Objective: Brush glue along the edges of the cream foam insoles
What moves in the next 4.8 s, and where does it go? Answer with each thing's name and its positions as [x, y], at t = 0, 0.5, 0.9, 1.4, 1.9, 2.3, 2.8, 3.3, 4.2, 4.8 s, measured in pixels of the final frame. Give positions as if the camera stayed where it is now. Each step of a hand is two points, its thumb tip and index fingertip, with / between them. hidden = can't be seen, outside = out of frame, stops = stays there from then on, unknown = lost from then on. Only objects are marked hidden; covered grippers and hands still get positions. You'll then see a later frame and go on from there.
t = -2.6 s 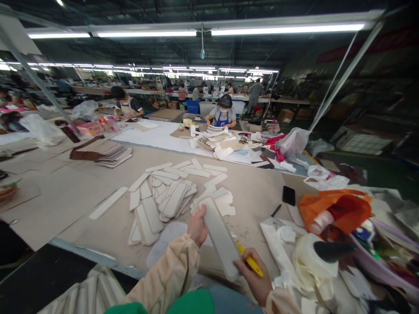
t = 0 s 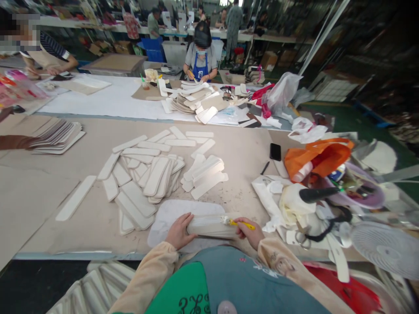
yellow-handled glue brush: [240, 224] [242, 225] [221, 227] [255, 226] [210, 229] [237, 231] [264, 222] [243, 214] [262, 229] [271, 233]
left hand: [195, 235]/[194, 216] [194, 237]/[193, 214] [194, 236]/[193, 215] [194, 235]/[193, 215] [194, 237]/[193, 215] [195, 236]/[193, 215] [194, 235]/[192, 215] [194, 236]/[193, 215] [192, 195]/[191, 194] [195, 191]/[195, 193]
right hand: [237, 222]/[234, 222] [240, 228]/[236, 226] [220, 229]/[216, 227] [250, 226]/[247, 224] [210, 232]/[206, 229] [235, 232]/[232, 230] [258, 222]/[256, 216] [240, 220]/[240, 214] [257, 232]/[257, 228] [265, 233]/[262, 229]

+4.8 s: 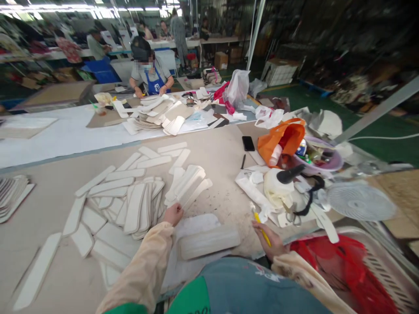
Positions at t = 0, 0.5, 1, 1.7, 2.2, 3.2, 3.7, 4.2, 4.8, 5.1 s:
yellow-handled glue brush: [262, 228] [253, 217] [241, 231] [239, 228] [238, 226] [227, 230] [248, 228] [257, 229] [254, 224] [266, 228]
cream foam insole: [209, 241] [209, 241] [209, 241] [209, 241] [209, 241] [209, 241] [211, 241] [217, 245] [222, 225] [230, 225]
thin cream insole strip: [191, 190] [221, 236] [215, 248] [211, 245] [211, 245] [209, 245] [213, 243] [222, 250] [234, 238] [242, 237]
left hand: [182, 210]/[182, 212] [196, 231]/[192, 229] [187, 244]/[180, 244] [188, 248]/[181, 243] [188, 247]/[181, 243] [188, 246]/[182, 243] [188, 247]/[182, 242] [196, 244]/[190, 243] [193, 200]/[188, 197] [193, 195]/[193, 190]
right hand: [257, 231]/[254, 227] [248, 228]/[251, 222] [236, 237]/[241, 235] [234, 233]/[237, 233] [235, 231]/[236, 231] [231, 240]/[228, 240] [247, 234]/[244, 234] [253, 235]/[254, 233] [248, 236]/[254, 228] [263, 245]/[265, 230]

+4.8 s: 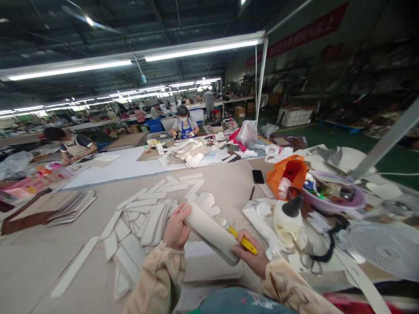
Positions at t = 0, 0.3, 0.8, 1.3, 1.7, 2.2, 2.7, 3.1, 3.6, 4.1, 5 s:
yellow-handled glue brush: [241, 239] [249, 241] [262, 247] [264, 249] [263, 251] [261, 250] [261, 252] [259, 254] [256, 252] [257, 254] [256, 260]
cream foam insole: [212, 233] [219, 234] [232, 240] [237, 244] [239, 247] [236, 244] [232, 249] [230, 253] [225, 249] stops
thin cream insole strip: [212, 232] [218, 233] [230, 238] [234, 242] [236, 245] [235, 243] [232, 247] [231, 251] [224, 247] stops
left hand: [192, 206]/[189, 204] [194, 205]/[194, 202] [212, 213]/[211, 206] [214, 212]/[218, 206] [215, 212]/[220, 207] [227, 222]/[224, 211] [214, 218]/[209, 210] [206, 220]/[206, 217] [202, 217]/[201, 214] [211, 223]/[210, 219] [208, 226]/[210, 223]
right hand: [233, 247]/[242, 244] [241, 253]/[250, 246] [256, 262]/[263, 253] [256, 261]/[262, 253] [256, 268]/[262, 256] [254, 259]/[261, 253] [252, 260]/[260, 256] [250, 262]/[258, 258] [249, 265]/[256, 258] [249, 264]/[255, 260] [247, 267]/[257, 268]

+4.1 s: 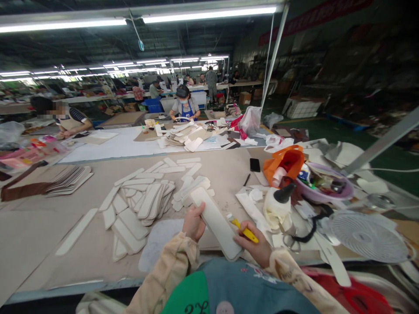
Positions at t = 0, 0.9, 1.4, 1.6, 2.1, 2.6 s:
left hand: [204, 201]/[204, 198] [201, 204]/[203, 201] [201, 204]/[204, 202] [202, 202]/[203, 201] [218, 207]/[216, 203] [206, 199]/[203, 198]
right hand: [235, 237]/[242, 234] [233, 240]/[242, 241] [235, 239]/[242, 242] [234, 237]/[242, 238] [230, 226]/[238, 228] [235, 226]/[240, 229]

